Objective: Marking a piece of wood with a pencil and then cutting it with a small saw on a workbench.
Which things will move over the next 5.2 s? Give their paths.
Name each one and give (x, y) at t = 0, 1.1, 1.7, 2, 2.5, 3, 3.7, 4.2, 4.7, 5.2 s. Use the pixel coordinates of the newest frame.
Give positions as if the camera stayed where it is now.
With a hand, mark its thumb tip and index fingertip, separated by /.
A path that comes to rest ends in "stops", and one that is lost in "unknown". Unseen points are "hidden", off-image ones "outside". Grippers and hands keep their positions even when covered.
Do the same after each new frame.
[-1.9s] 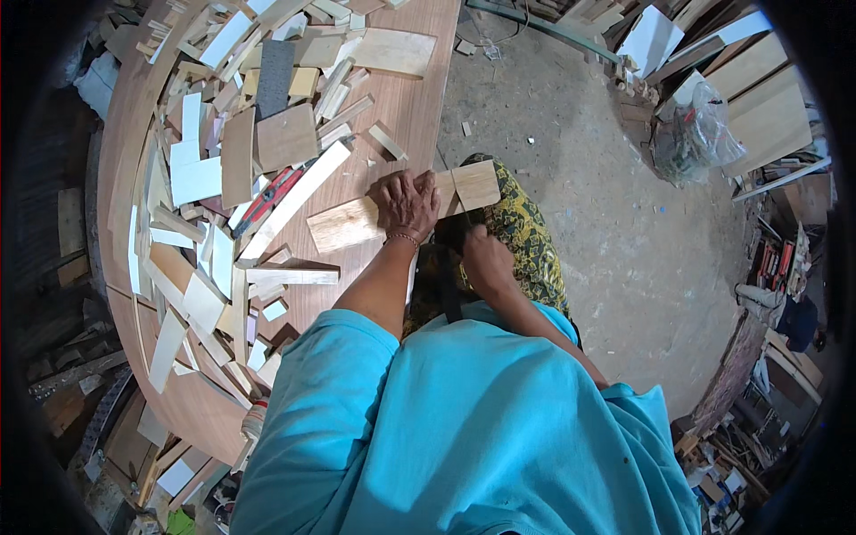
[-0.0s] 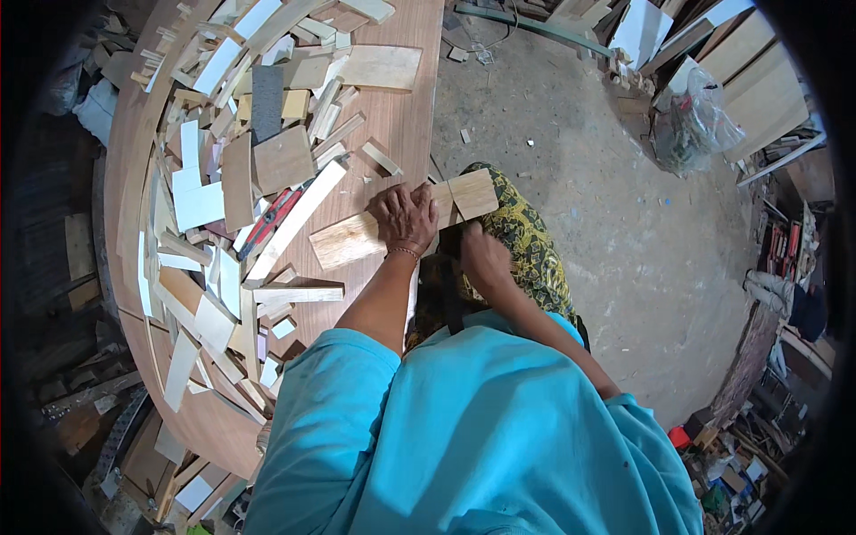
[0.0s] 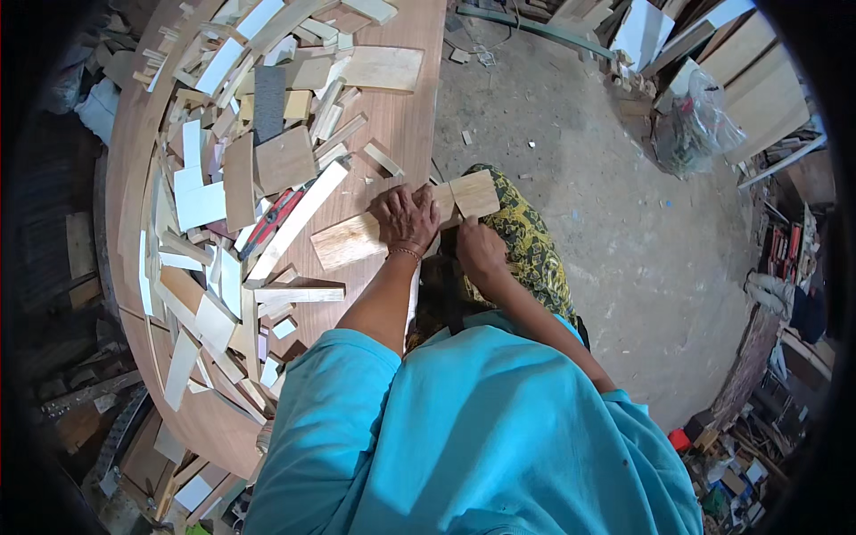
small thin-bladed hand saw: (455, 203) (465, 225) (455, 210) (463, 222) (462, 218) (455, 205) (464, 220) stops
right hand: (468, 236)/(473, 240) (478, 254)/(482, 256) (470, 239)/(474, 240) (479, 253)/(483, 257) (477, 253)/(483, 256) (465, 228)/(470, 232) (476, 248)/(480, 251) stops

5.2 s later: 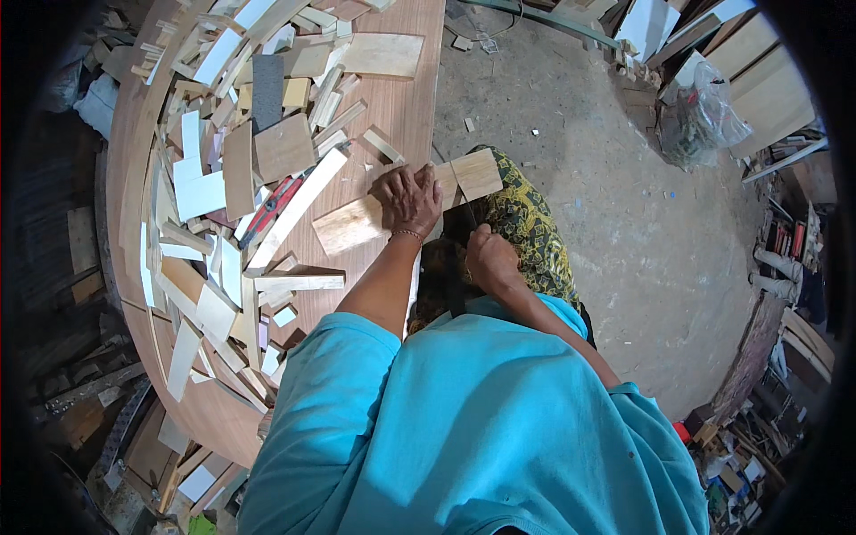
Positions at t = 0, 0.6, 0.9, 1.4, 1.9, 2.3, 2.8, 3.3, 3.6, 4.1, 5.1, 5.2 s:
light wooden plank: (408, 201) (407, 195) (407, 194) (407, 203) (409, 205) (407, 204) (409, 200) (408, 199) (405, 194) (409, 187) stops
small thin-bladed hand saw: (469, 209) (469, 194) (467, 194) (463, 201) (464, 204) (461, 199) (462, 197) (467, 203) (467, 181) (470, 182) (473, 192) (476, 197)
left hand: (437, 183)/(427, 166) (430, 176)/(418, 160) (433, 176)/(420, 158) (428, 183)/(407, 177) (428, 180)/(409, 179) (427, 178)/(406, 176) (426, 174)/(406, 174) (424, 170)/(403, 171) (414, 159)/(396, 165) (419, 156)/(402, 157) (435, 179)/(417, 145) (440, 173)/(424, 143)
right hand: (480, 236)/(484, 241) (482, 229)/(485, 231) (480, 226)/(485, 223) (471, 234)/(474, 235) (469, 237)/(472, 235) (465, 224)/(471, 226) (465, 227)/(471, 228) (477, 233)/(482, 232) (487, 213)/(491, 216) (489, 214)/(495, 214) (474, 221)/(481, 218) (477, 231)/(482, 226)

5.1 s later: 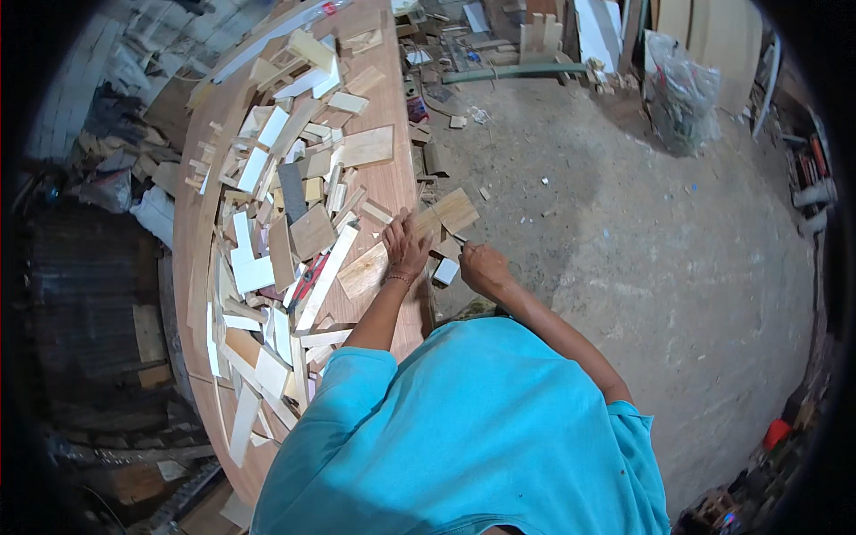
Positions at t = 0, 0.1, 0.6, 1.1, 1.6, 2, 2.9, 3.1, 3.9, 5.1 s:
small thin-bladed hand saw: (455, 235) (458, 238) (448, 240) (449, 242) (451, 237) (450, 244) (437, 227) (448, 238) (445, 235) (438, 227)
right hand: (462, 258)/(470, 256) (467, 266)/(471, 261) (457, 262)/(462, 263) (463, 268)/(466, 271) (460, 262)/(464, 262) (461, 272)/(464, 271) (441, 247)/(444, 251) (457, 267)/(461, 271) (454, 260)/(457, 263) (451, 250)/(454, 252)

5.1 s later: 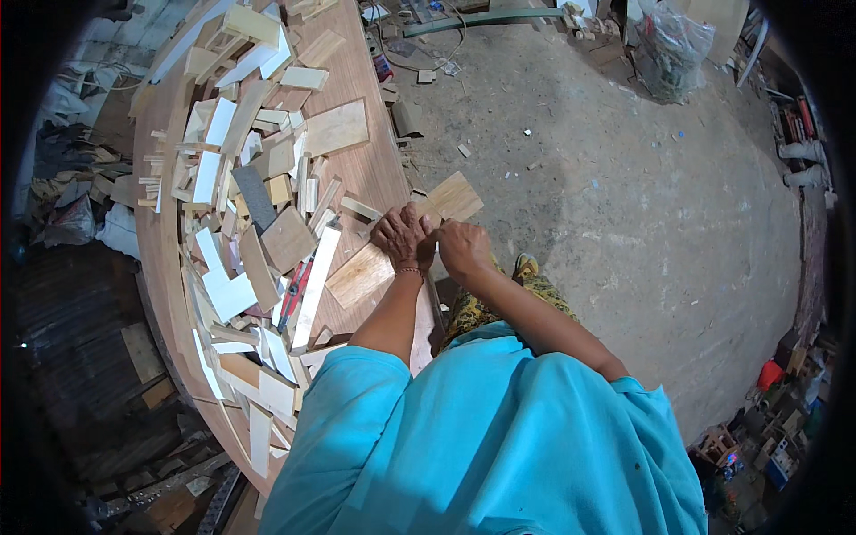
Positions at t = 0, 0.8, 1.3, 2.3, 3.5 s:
small thin-bladed hand saw: (432, 217) (448, 234) (453, 234) (455, 239) (450, 229)
left hand: (423, 219)/(407, 206) (422, 222)/(409, 209) (416, 216)/(402, 205) (419, 202)/(409, 197) (425, 198)/(409, 198)
right hand: (450, 243)/(454, 243) (466, 264)/(470, 262) (474, 267)/(477, 267) (476, 272)/(478, 267) (467, 264)/(466, 265)

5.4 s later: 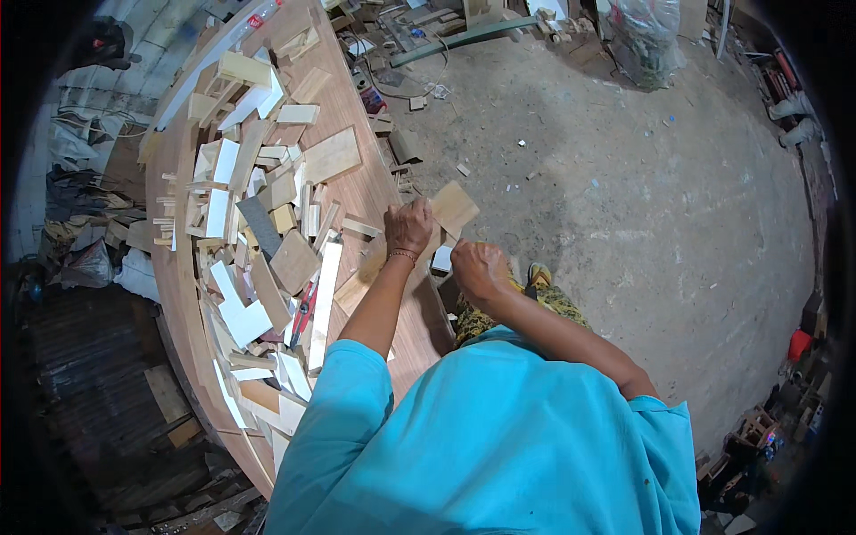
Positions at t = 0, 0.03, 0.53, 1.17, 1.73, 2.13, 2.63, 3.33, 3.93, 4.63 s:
small thin-bladed hand saw: (448, 234) (449, 233) (451, 240) (454, 237) (449, 232) (449, 232) (454, 235) (466, 252) (457, 243) (454, 241)
left hand: (432, 206)/(424, 208) (433, 208)/(424, 207) (437, 235)/(425, 219) (437, 237)/(428, 225) stops
right hand: (466, 264)/(467, 265) (466, 265)/(467, 267) (472, 272)/(474, 272) (471, 268)/(474, 268) (465, 261)/(466, 263) (463, 260)/(464, 260) (464, 259)/(466, 262) (488, 280)/(490, 278) (478, 267)/(480, 267) (476, 267)/(478, 267)

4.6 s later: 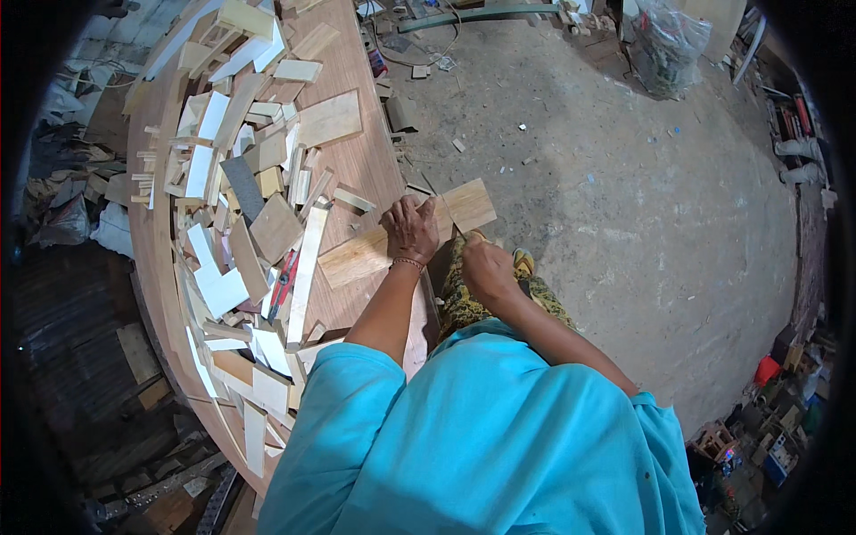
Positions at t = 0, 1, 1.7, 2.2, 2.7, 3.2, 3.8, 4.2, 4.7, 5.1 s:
light wooden plank: (407, 233) (408, 234) (407, 232) (407, 233) (408, 230) (412, 229) (404, 227) (398, 216) (398, 229) (401, 227)
small thin-bladed hand saw: (453, 223) (461, 230) (454, 221) (459, 226) (458, 223) (458, 218) (448, 212) (443, 202) stops
left hand: (432, 216)/(432, 200) (427, 215)/(424, 201) (427, 213)/(424, 196) (429, 213)/(426, 199) (432, 211)/(430, 196) (437, 213)/(434, 198) (428, 192)/(412, 194) (430, 195)/(413, 192) (423, 191)/(406, 192) (426, 189)/(412, 194)
right hand: (473, 254)/(475, 253) (480, 268)/(483, 266) (475, 252)/(476, 251) (478, 256)/(480, 256) (475, 248)/(479, 250) (472, 242)/(475, 245) (465, 239)/(469, 236) (457, 219)/(463, 224) (455, 232)/(459, 229) (455, 229)/(459, 229)

